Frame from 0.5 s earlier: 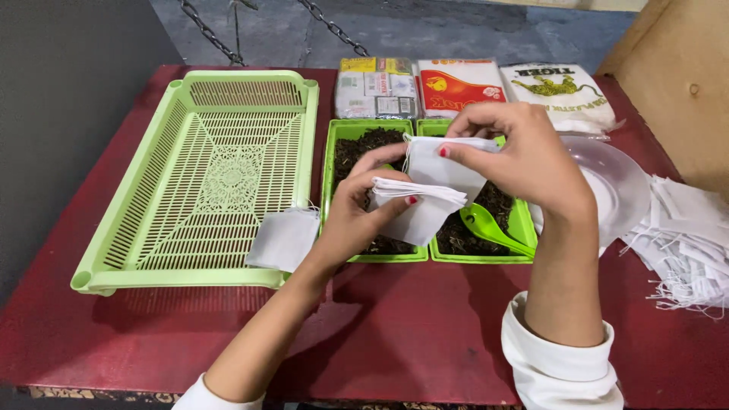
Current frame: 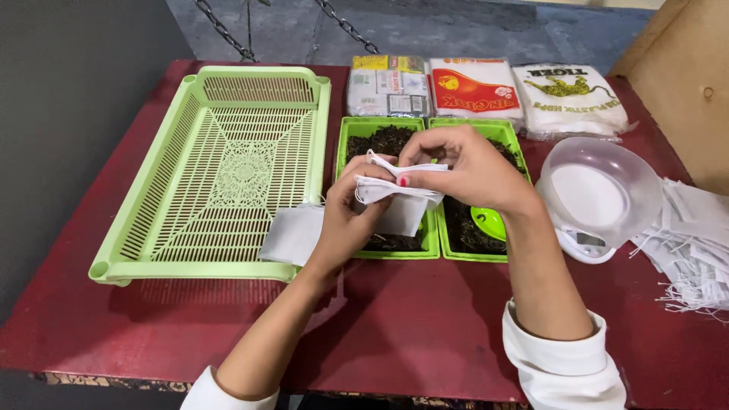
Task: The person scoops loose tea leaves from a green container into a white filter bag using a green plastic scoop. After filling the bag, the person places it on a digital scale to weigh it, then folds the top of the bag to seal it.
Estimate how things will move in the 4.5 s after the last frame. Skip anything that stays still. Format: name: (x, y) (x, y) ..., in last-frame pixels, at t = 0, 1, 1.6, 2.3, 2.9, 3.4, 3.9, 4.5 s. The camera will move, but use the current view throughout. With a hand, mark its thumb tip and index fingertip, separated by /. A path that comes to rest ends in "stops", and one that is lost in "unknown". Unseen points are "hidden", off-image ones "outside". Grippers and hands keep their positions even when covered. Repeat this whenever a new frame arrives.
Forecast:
stack of white filter bags: (399, 205) (366, 194) (354, 179) (355, 189) (243, 143) (233, 141) (242, 143) (305, 167)
white filter bag with tea: (293, 236) (293, 236) (293, 236) (293, 236) (293, 236) (293, 236) (290, 235) (397, 145)
left hand: (400, 193)/(395, 185) (367, 175)/(346, 139) (344, 170)/(348, 166) (358, 177)/(359, 168) (227, 137)/(227, 132) (217, 134)/(220, 133) (226, 140)/(221, 129) (294, 163)/(286, 153)
right hand: (396, 181)/(399, 171) (373, 163)/(359, 161) (376, 151)/(364, 124) (369, 169)/(354, 160) (328, 248)/(306, 224) (307, 256)/(296, 250) (309, 246)/(304, 246) (407, 140)/(392, 121)

